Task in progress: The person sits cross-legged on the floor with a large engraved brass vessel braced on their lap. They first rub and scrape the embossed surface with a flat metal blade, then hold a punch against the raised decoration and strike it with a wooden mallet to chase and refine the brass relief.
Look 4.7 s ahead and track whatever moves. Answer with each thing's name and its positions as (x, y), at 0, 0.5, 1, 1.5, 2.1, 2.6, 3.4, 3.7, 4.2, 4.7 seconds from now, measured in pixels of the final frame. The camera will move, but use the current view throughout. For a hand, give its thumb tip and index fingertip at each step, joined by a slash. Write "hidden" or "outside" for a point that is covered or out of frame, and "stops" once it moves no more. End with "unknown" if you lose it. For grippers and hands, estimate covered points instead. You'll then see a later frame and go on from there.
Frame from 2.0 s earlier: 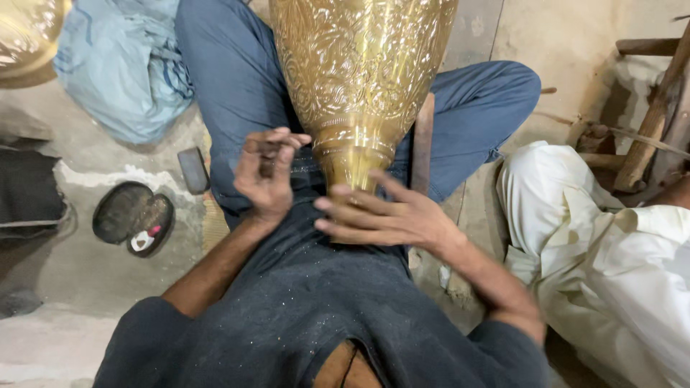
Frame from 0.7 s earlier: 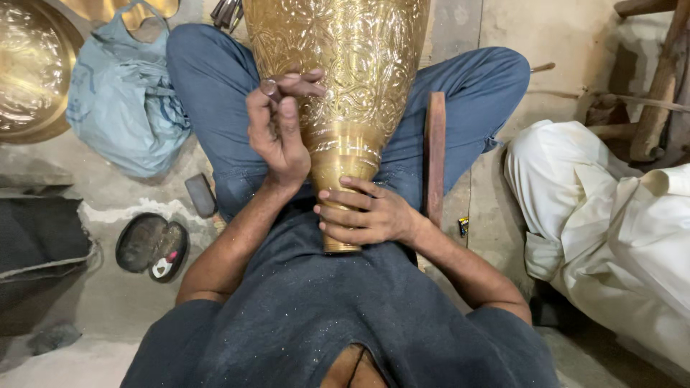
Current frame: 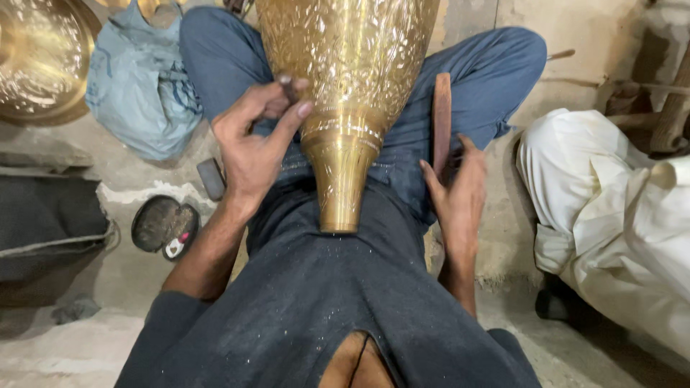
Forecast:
metal engraving chisel: (289, 88) (333, 88) (395, 116) (401, 129) (393, 120) (388, 120) (385, 122) (383, 114) (383, 118) (378, 114)
wooden bar mallet: (442, 131) (472, 104) (469, 118) (507, 126) (473, 114) (474, 108) (483, 109) (456, 112) stops
left hand: (306, 104)/(294, 80) (340, 111)/(342, 86) (389, 141)/(397, 109) (388, 149)/(402, 119) (384, 143)/(396, 108) (380, 143)/(391, 108) (382, 141)/(388, 111) (379, 138)/(383, 108) (374, 140)/(382, 110) (370, 140)/(380, 104)
right hand: (424, 164)/(459, 137) (453, 143)/(478, 123) (445, 143)/(468, 131) (465, 145)/(487, 135) (460, 122)/(486, 120) (462, 121)/(486, 114) (466, 126)/(488, 124) (461, 133)/(483, 122) (465, 126)/(491, 117) (464, 129)/(487, 116)

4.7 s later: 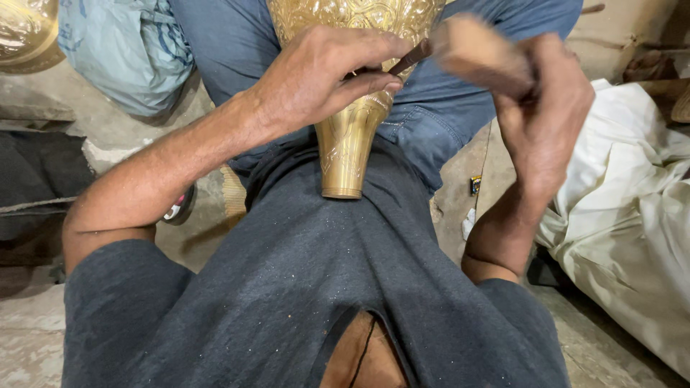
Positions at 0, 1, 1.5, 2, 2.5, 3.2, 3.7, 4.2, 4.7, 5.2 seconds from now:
metal engraving chisel: (405, 61) (396, 59) (393, 61) (385, 57) (378, 58) (366, 58) (360, 53) (355, 52) (352, 50) (347, 51)
wooden bar mallet: (494, 60) (515, 41) (531, 35) (538, 23) (533, 13) (522, 8) (512, 1) outside (485, 1) outside
left hand: (393, 93)/(409, 49) (386, 92)/(399, 49) (380, 92)/(392, 50) (374, 86)/(386, 43) (368, 86)/(378, 46) (361, 89)/(366, 50) (358, 85)/(360, 43) (353, 82)/(355, 44) (350, 80)/(354, 40) (345, 83)/(348, 39)
right hand: (496, 85)/(527, 68) (495, 70)/(522, 48) (492, 67)/(519, 43) (491, 62)/(521, 35) (500, 65)/(517, 32) (482, 55)/(500, 28) (492, 55)/(505, 25) (485, 53)/(500, 19) (483, 61)/(490, 24) (489, 59)/(499, 12)

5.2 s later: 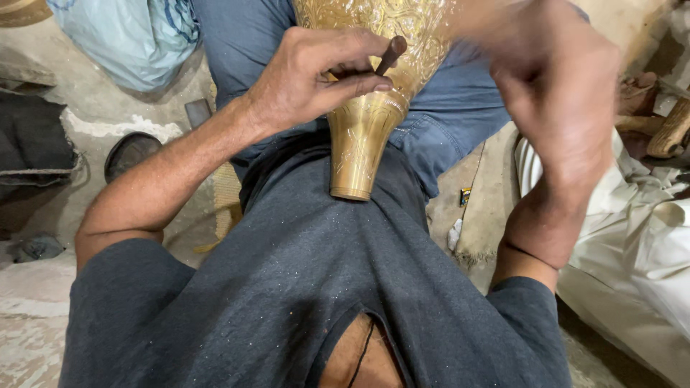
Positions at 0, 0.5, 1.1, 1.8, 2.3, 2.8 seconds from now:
metal engraving chisel: (387, 59) (384, 61) (376, 60) (370, 59) (366, 58) (362, 57)
wooden bar mallet: (507, 24) (519, 25) (484, 42) (482, 36) (480, 33) (477, 30)
left hand: (380, 90)/(391, 48) (378, 90)/(388, 50) (373, 87)/(380, 51) (366, 85)/(375, 53) (364, 86)/(370, 49) (363, 87)/(368, 51)
right hand: (518, 85)/(539, 43) (534, 79)/(539, 45) (533, 80)/(540, 50) (535, 76)/(535, 42) (532, 73)/(530, 34) (525, 74)/(530, 32)

